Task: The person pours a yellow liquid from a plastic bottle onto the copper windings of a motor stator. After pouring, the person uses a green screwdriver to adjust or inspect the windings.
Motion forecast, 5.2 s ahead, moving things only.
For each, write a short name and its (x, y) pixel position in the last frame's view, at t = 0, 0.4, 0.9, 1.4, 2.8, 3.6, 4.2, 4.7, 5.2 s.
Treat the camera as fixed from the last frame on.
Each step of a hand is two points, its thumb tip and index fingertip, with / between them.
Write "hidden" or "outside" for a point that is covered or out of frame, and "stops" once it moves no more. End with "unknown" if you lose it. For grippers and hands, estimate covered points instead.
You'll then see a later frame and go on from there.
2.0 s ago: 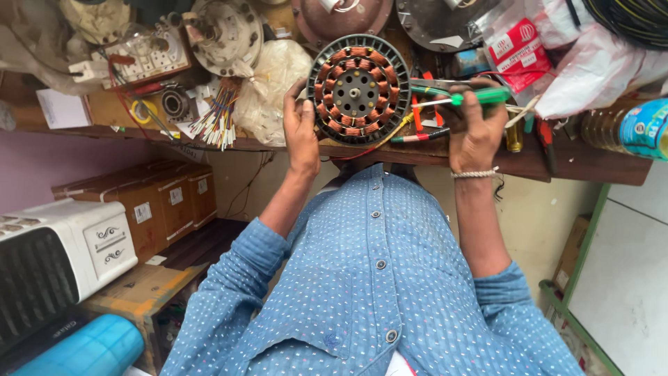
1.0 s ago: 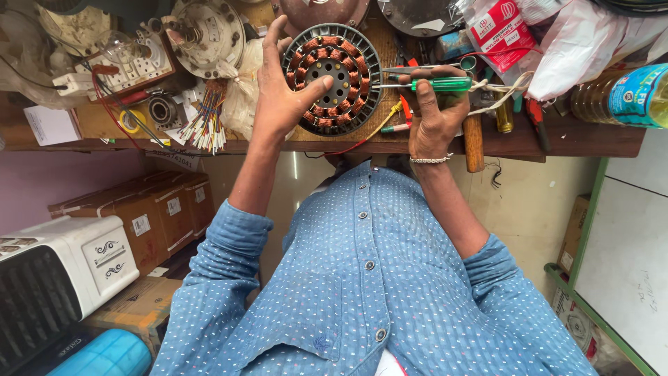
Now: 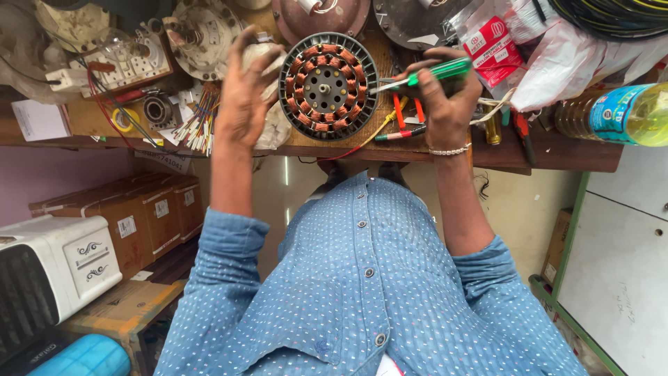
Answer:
round motor stator with copper windings: (327, 87) (332, 85) (329, 85) (316, 92) stops
green-handled screwdriver: (422, 76) (414, 67) (412, 75) (402, 85) (399, 62) (406, 44) (412, 79) (400, 86) (396, 85)
left hand: (266, 60)/(251, 31) (271, 91)/(279, 79) (279, 91)/(281, 70) (275, 66)/(283, 46) (323, 91)/(300, 38) (277, 61)/(279, 47) (276, 56)/(288, 41) (314, 98)/(292, 36) (315, 98)/(298, 43)
right hand: (422, 68)/(429, 51) (414, 65)/(421, 48) (411, 73)/(420, 62) (399, 84)/(406, 62) (389, 62)/(395, 49) (392, 53)/(393, 37) (408, 80)/(420, 61) (395, 87)/(405, 73) (390, 80)/(398, 72)

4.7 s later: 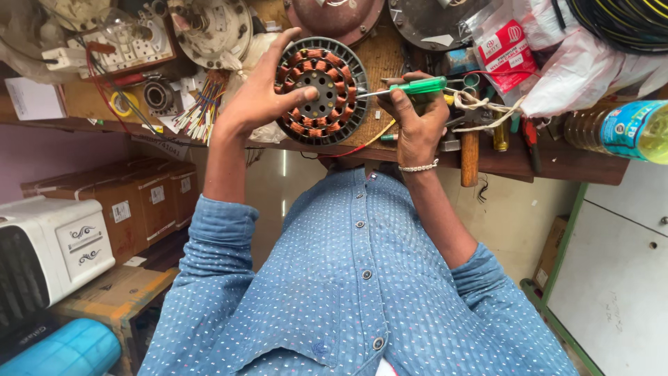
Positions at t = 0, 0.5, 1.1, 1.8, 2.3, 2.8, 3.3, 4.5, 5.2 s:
round motor stator with copper windings: (317, 91) (315, 91) (314, 88) (315, 97) (311, 87) (308, 96) (309, 89) (311, 95) (303, 93)
green-handled screwdriver: (402, 90) (398, 89) (391, 90) (415, 70) (414, 74) (390, 95) (386, 90) (386, 54) (385, 96)
left hand: (313, 98)/(292, 32) (313, 98)/(298, 39) (313, 96)/(296, 35) (250, 88)/(259, 73) (266, 76)/(271, 56) (277, 77)/(267, 46) (308, 93)/(276, 42) (254, 107)/(256, 95) (255, 77)/(260, 52)
right hand: (397, 91)/(409, 76) (392, 84)/(401, 75) (379, 93)/(392, 80) (416, 66)/(423, 54) (418, 69)/(421, 60) (384, 93)/(393, 83) (375, 89)/(385, 79) (378, 57)/(387, 38) (375, 94)/(381, 90)

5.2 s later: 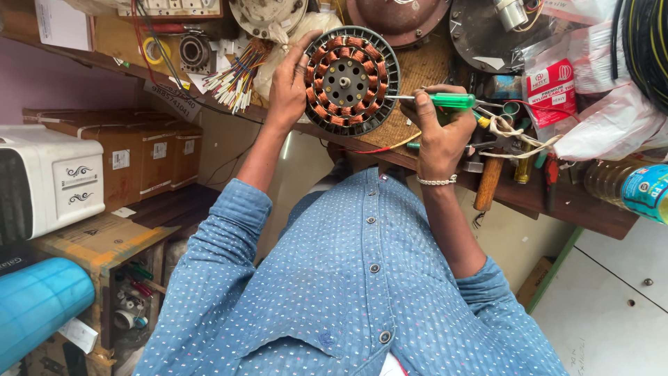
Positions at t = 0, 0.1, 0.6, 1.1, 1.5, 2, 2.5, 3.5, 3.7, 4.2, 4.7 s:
green-handled screwdriver: (430, 99) (431, 100) (434, 83) (415, 119) (429, 91) (435, 83) (444, 84) (436, 81) (432, 89) (442, 78) (435, 48)
left hand: (305, 54)/(316, 30) (306, 56)/(317, 32) (296, 57)/(313, 48) (287, 57)/(306, 52) (301, 43)/(320, 44) (314, 40)/(324, 35) (326, 36)/(337, 29) (351, 26)/(355, 29) (351, 31)/(362, 30) (359, 30)/(372, 28) (359, 30)/(372, 29)
right hand: (421, 96)/(427, 93) (423, 93)/(429, 90) (427, 78)/(435, 66) (408, 118)/(414, 110) (426, 86)/(433, 81) (432, 75)/(441, 67) (450, 78)/(454, 70) (432, 73)/(442, 60) (427, 86)/(437, 67) (441, 73)/(450, 61) (427, 41)/(437, 22)

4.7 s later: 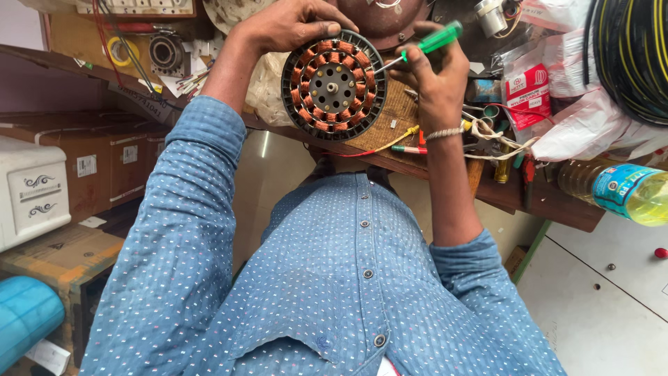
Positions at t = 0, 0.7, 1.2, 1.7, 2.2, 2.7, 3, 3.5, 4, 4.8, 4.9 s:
round motor stator with copper windings: (333, 86) (320, 93) (332, 89) (331, 85) (331, 84) (331, 86) (331, 82) (332, 83) stops
green-handled screwdriver: (416, 50) (422, 97) (426, 95) (418, 98) (415, 92) (416, 69) (405, 43) (412, 100) (389, 132) (418, 116) (422, 97)
left hand: (340, 30)/(353, 29) (263, 87)/(278, 73) (307, 38)/(323, 38) (305, 34)/(319, 30) (305, 34)/(319, 29) (305, 35)/(320, 31) (306, 31)/(320, 26) (306, 30)/(321, 26) (309, 32)/(322, 28) stops
right hand: (408, 43)/(417, 24) (423, 92)/(428, 79) (432, 89)/(435, 85) (420, 90)/(424, 87) (409, 83)/(417, 78) (410, 59)/(415, 48) (393, 42)/(393, 23) (399, 93)/(405, 88) (373, 128)/(388, 117) (408, 108)/(417, 101) (411, 95)/(421, 86)

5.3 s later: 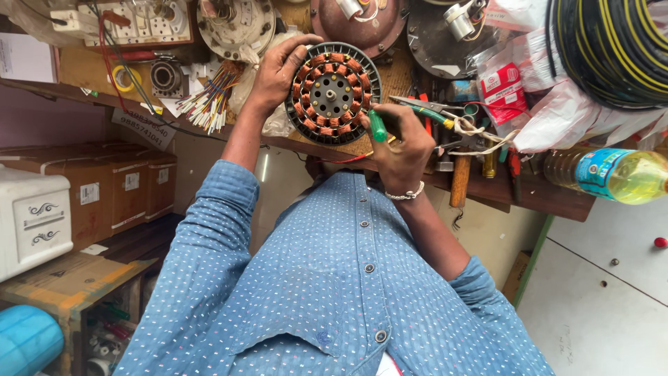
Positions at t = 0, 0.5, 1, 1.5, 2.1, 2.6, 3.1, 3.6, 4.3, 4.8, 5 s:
green-handled screwdriver: (375, 120) (431, 97) (413, 101) (410, 102) (405, 112) (402, 128) (404, 120) (408, 94) (409, 115) (412, 102) (424, 103)
left hand: (305, 48)/(318, 42) (280, 73)/(303, 75) (294, 50)/(308, 66) (299, 54)/(311, 53) (297, 51)/(308, 50) (294, 56)/(305, 52) (297, 59)/(306, 54) (299, 57)/(309, 52) (287, 53)/(299, 55) (292, 63)/(302, 75) (301, 55)/(311, 58)
right hand: (363, 119)/(377, 106) (427, 95)/(432, 86) (416, 99)/(414, 93) (409, 101)/(410, 93) (394, 106)/(397, 98) (394, 123)/(396, 113) (396, 112)/(401, 105) (399, 90)/(408, 76) (393, 112)/(396, 102) (408, 101)/(419, 86) (423, 104)/(432, 92)

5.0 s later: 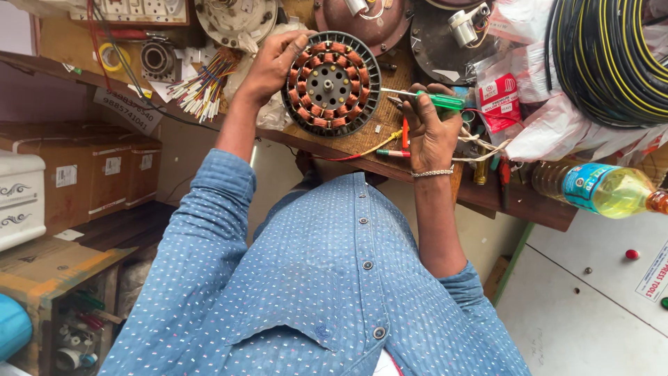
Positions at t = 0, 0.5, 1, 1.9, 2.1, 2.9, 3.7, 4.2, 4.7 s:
round motor stator with copper windings: (329, 84) (332, 88) (332, 86) (334, 86) (334, 87) (334, 89) (342, 86) (328, 77) (327, 81)
green-handled screwdriver: (425, 97) (411, 95) (410, 107) (392, 121) (395, 122) (404, 111) (423, 55) (419, 95) (401, 102)
left hand: (306, 39)/(315, 44) (311, 43)/(325, 38) (311, 42)/(323, 35) (310, 42)/(323, 34) (309, 42)/(322, 35) (310, 45)/(323, 37) (289, 63)/(310, 66) (287, 43)/(308, 49) (289, 46)/(306, 41)
right hand: (424, 97)/(434, 86) (404, 93)/(416, 82) (405, 105)/(410, 99) (379, 118)/(388, 105) (383, 118)/(389, 106) (394, 107)/(402, 97) (420, 52)/(421, 36) (419, 96)/(422, 85) (392, 100)/(399, 95)

